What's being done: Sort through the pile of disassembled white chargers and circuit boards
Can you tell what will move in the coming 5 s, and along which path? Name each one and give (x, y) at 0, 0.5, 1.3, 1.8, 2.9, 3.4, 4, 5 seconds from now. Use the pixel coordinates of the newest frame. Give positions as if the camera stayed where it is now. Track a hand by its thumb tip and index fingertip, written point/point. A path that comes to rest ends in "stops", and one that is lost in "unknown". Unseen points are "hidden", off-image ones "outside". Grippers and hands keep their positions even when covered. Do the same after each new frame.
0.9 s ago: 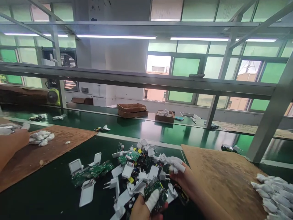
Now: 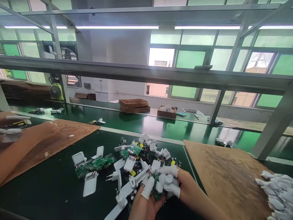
handful of white putty lumps: (165, 181) (168, 181) (168, 183) (177, 166) (168, 219) stops
left hand: (152, 175)/(149, 170) (162, 179)/(153, 173) (162, 178)/(153, 175) (155, 179)/(153, 175) (157, 179)/(151, 172) (168, 180)/(156, 174) (161, 177)/(155, 170) (168, 189)/(155, 171)
right hand: (163, 185)/(159, 177) (164, 184)/(158, 174) (170, 184)/(162, 168) (177, 170)/(174, 159) (178, 212)/(176, 205) (167, 194)/(159, 182) (163, 189)/(157, 176) (164, 206)/(157, 173)

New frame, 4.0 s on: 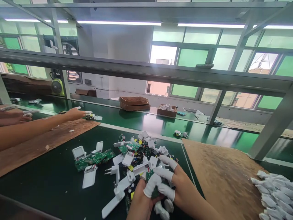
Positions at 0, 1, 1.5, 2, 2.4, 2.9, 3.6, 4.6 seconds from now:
left hand: (158, 172)/(152, 166) (164, 183)/(152, 167) (166, 186)/(156, 167) (161, 184)/(155, 172) (161, 181)/(154, 170) (161, 181)/(155, 172) (161, 180)/(153, 170) (164, 186)/(157, 177)
right hand: (160, 184)/(154, 171) (160, 199)/(154, 168) (157, 195)/(153, 174) (155, 199)/(155, 187) (155, 197)/(160, 192) (154, 196)/(160, 189) (155, 197)/(161, 192) (155, 205)/(158, 191)

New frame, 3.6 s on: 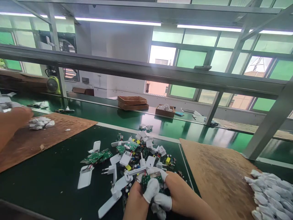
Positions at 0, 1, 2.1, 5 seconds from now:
left hand: (158, 180)/(150, 170) (161, 186)/(154, 176) (159, 182)/(151, 172) (159, 183)/(152, 175)
right hand: (152, 196)/(158, 192) (151, 204)/(155, 190) (152, 201)/(161, 198) (152, 204)/(160, 198)

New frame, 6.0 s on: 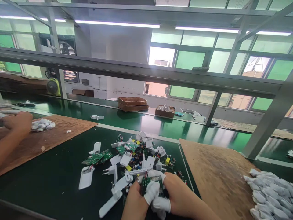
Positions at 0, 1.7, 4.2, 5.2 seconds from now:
green circuit board with white plug cover: (152, 185) (152, 184) (159, 175) (158, 178)
left hand: (161, 183)/(155, 175) (159, 181)/(154, 175) (158, 171)/(157, 167) (166, 177)/(159, 170)
right hand: (153, 202)/(161, 198) (154, 199)/(156, 192) (162, 178)/(152, 168) (165, 169)/(153, 170)

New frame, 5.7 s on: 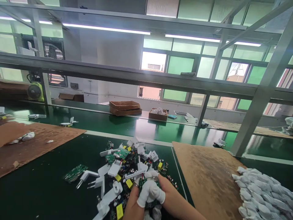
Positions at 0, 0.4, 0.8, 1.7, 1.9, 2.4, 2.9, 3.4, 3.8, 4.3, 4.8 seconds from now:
left hand: (148, 180)/(147, 179) (146, 177)/(146, 183) (159, 187)/(153, 176) (149, 179)/(146, 176) (148, 179)/(147, 175) (148, 180)/(146, 177) (149, 174)/(149, 175) (145, 178)/(147, 176) (150, 179)/(150, 176) (147, 180)/(147, 179) (157, 186)/(152, 187)
right hand: (148, 189)/(141, 178) (143, 201)/(141, 180) (152, 180)/(143, 179) (149, 206)/(140, 179) (150, 207)/(141, 180) (150, 196)/(140, 179) (153, 184)/(142, 182) (153, 178)/(142, 183) (153, 180)/(143, 187) (152, 180)/(142, 186) (153, 179)/(142, 184)

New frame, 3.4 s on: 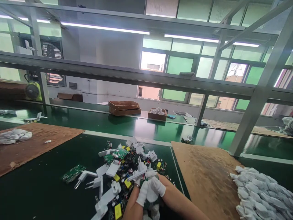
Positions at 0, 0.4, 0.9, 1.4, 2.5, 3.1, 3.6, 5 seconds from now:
left hand: (144, 178)/(146, 176) (148, 179)/(149, 176) (146, 180)/(145, 179) (155, 186)/(150, 187) (154, 186)/(148, 179) (156, 186)/(151, 184) (158, 187)/(151, 185) (144, 181)/(144, 182)
right hand: (151, 178)/(141, 183) (151, 180)/(141, 187) (151, 180)/(140, 186) (151, 179)/(140, 184) (153, 179)/(141, 185) (153, 180)/(141, 183) (152, 181)/(142, 181) (142, 204)/(138, 188)

